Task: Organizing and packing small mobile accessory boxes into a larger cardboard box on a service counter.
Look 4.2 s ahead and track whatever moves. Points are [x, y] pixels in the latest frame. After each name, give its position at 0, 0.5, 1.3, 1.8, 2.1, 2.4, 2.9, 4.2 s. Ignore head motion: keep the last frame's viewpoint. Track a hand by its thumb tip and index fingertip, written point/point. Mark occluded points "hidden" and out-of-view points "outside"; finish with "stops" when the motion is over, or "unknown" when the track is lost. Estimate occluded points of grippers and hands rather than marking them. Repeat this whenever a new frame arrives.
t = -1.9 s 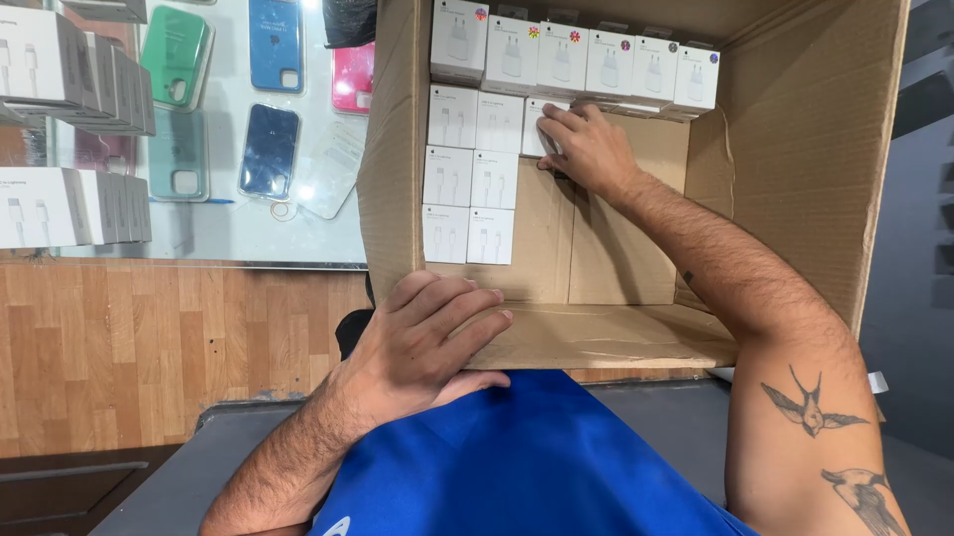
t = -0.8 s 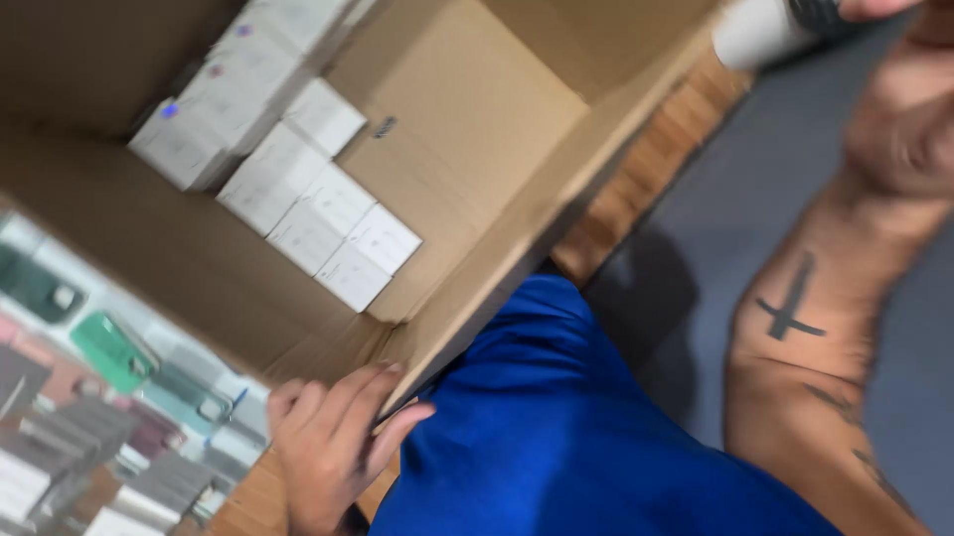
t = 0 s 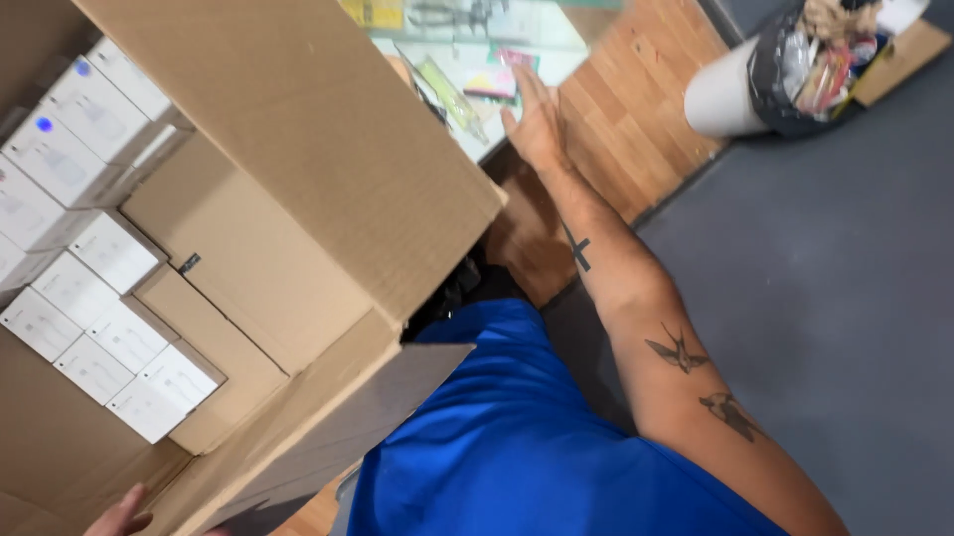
small white packet: hidden [537, 101] outside outside outside outside outside outside
left hand: [213, 490]/[131, 431] [233, 500]/[147, 470] [219, 519]/[155, 513] [240, 490]/[151, 487] [259, 489]/[168, 500] [270, 479]/[180, 493] [275, 479]/[183, 491] [264, 486]/[172, 498]
right hand: [505, 111]/[512, 63] [527, 114]/[548, 89] outside outside unknown

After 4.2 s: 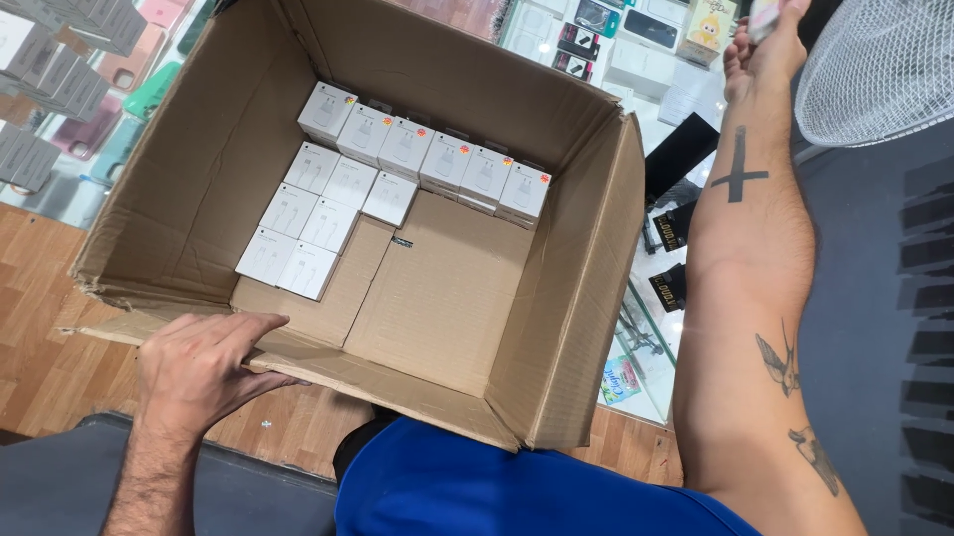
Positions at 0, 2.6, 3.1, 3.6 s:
white cable box: hidden outside outside [265, 181]
left hand: [307, 378]/[280, 317] outside [2, 258]/outside [151, 363]/[136, 263]
right hand: outside/[748, 18] [282, 324]/[306, 220] [59, 257]/[39, 195] [275, 220]/[281, 134]

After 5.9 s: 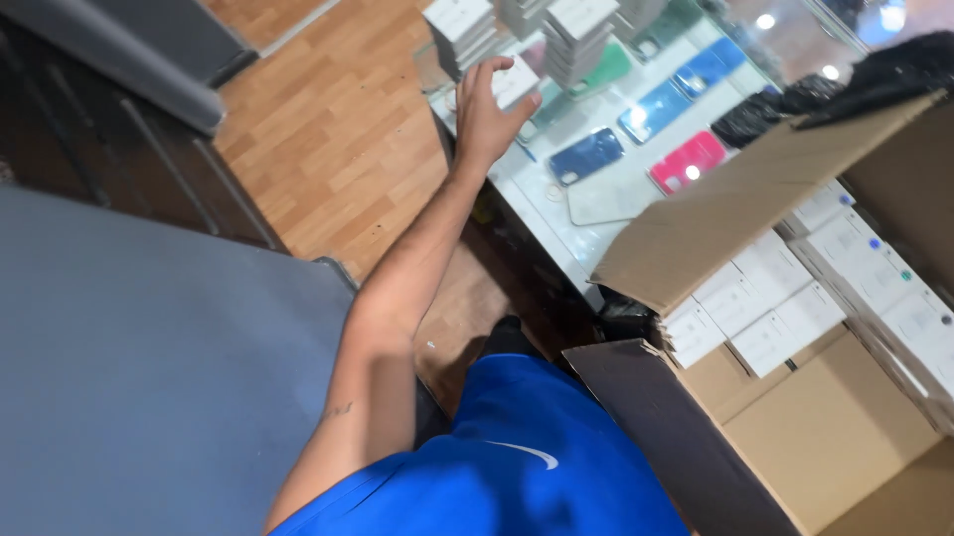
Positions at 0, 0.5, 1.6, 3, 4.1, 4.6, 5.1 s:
white cable box: [510, 82] [506, 81] [781, 421] [711, 376] [710, 372] [716, 365] [719, 368]
left hand: [535, 98]/[514, 67] [498, 111]/[486, 72] [751, 479]/[776, 448] [732, 440]/[713, 419] [765, 438]/[716, 415] [756, 426]/[716, 413] [755, 423]/[723, 411]

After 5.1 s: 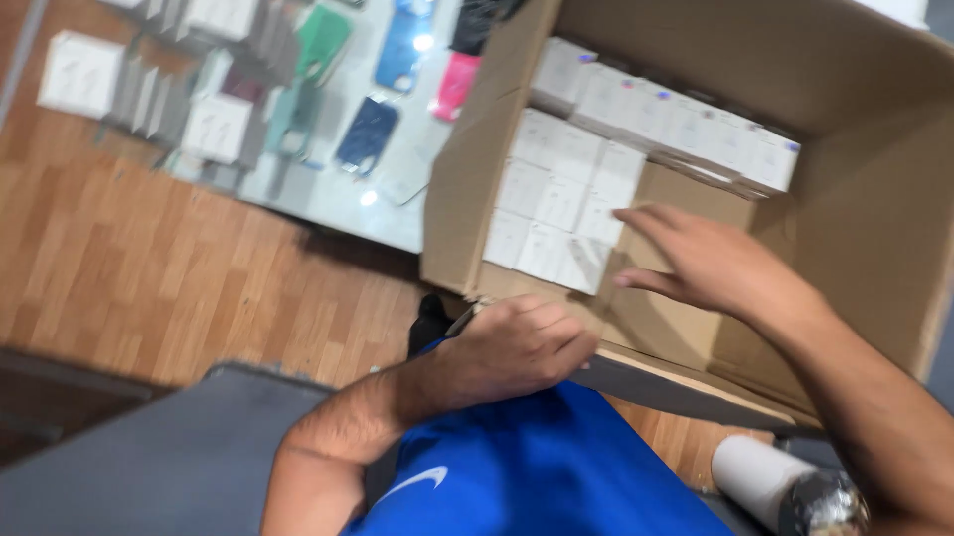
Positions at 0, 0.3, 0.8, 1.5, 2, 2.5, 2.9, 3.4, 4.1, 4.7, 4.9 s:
white cable box: [218, 128] [218, 128] [218, 128] [221, 132] [522, 207] [651, 283] [679, 296] [614, 303] [666, 205] [660, 192] [661, 191]
left hand: [595, 342]/[571, 344] [590, 356]/[580, 349] [307, 161]/[293, 154] [247, 162]/[212, 140] [512, 267]/[475, 210] [636, 330]/[639, 293] [663, 374]/[700, 344] [607, 341]/[594, 360] [596, 324]/[588, 355] [601, 325]/[595, 351] [608, 328]/[597, 351]
right hand: [613, 284]/[619, 220] [644, 338]/[639, 255] [643, 349]/[645, 281] [644, 334]/[650, 272] [662, 338]/[695, 284] [662, 343]/[709, 279] [632, 339]/[707, 246] [616, 339]/[610, 276] [662, 237]/[674, 179] [655, 222]/[667, 172] [656, 219]/[669, 172]

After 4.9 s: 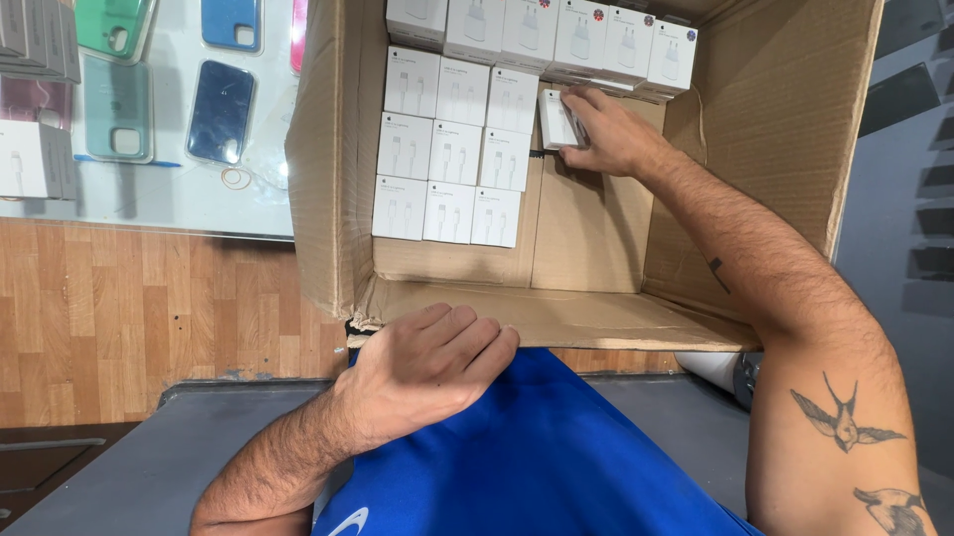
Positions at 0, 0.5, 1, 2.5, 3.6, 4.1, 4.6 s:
white cable box: [21, 159] [21, 159] [21, 159] [8, 165] [331, 208] [545, 277] [510, 339]
left hand: [494, 321]/[488, 348] [491, 319]/[485, 352] [501, 326]/[484, 351] [63, 178]/outside [351, 301]/[248, 250] [531, 366]/[514, 277] [521, 352]/[509, 270]
right hand: [560, 153]/[567, 94] [568, 143]/[569, 88] [555, 146]/[562, 98] [558, 353]/[559, 244] [555, 345]/[555, 235] unknown

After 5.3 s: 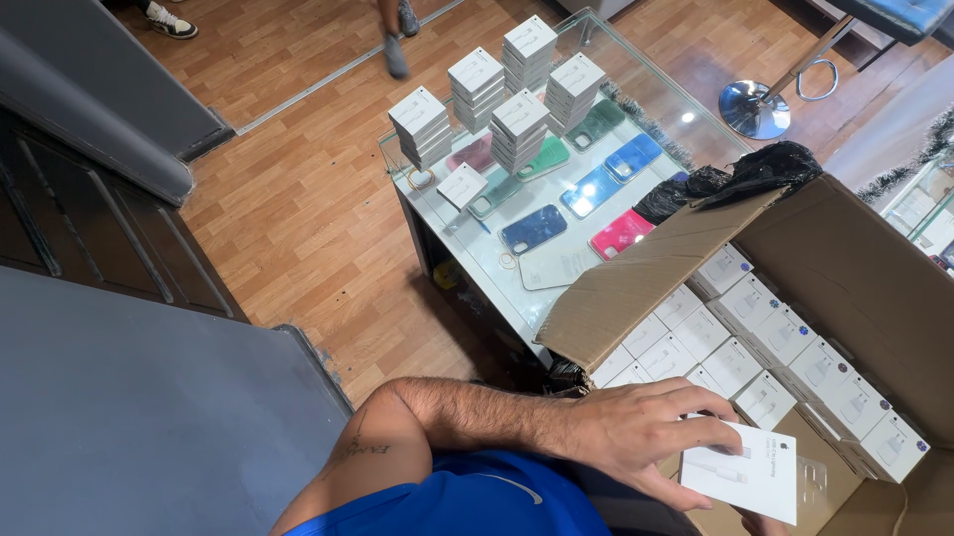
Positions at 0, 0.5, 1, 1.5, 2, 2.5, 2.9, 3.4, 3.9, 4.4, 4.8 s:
white cable box: [739, 469] [738, 477] [729, 486] [722, 491] [735, 492] [719, 502] [717, 489] [690, 488] [707, 493] [706, 491] [697, 483]
left hand: [701, 505]/[732, 443] [701, 514]/[734, 453] [696, 516]/[733, 460] [691, 519]/[730, 466] [695, 535]/[732, 474] [678, 525]/[753, 478] [680, 527]/[741, 464] [673, 508]/[736, 483] outside/[742, 465] outside/[751, 465] [681, 524]/[737, 447]

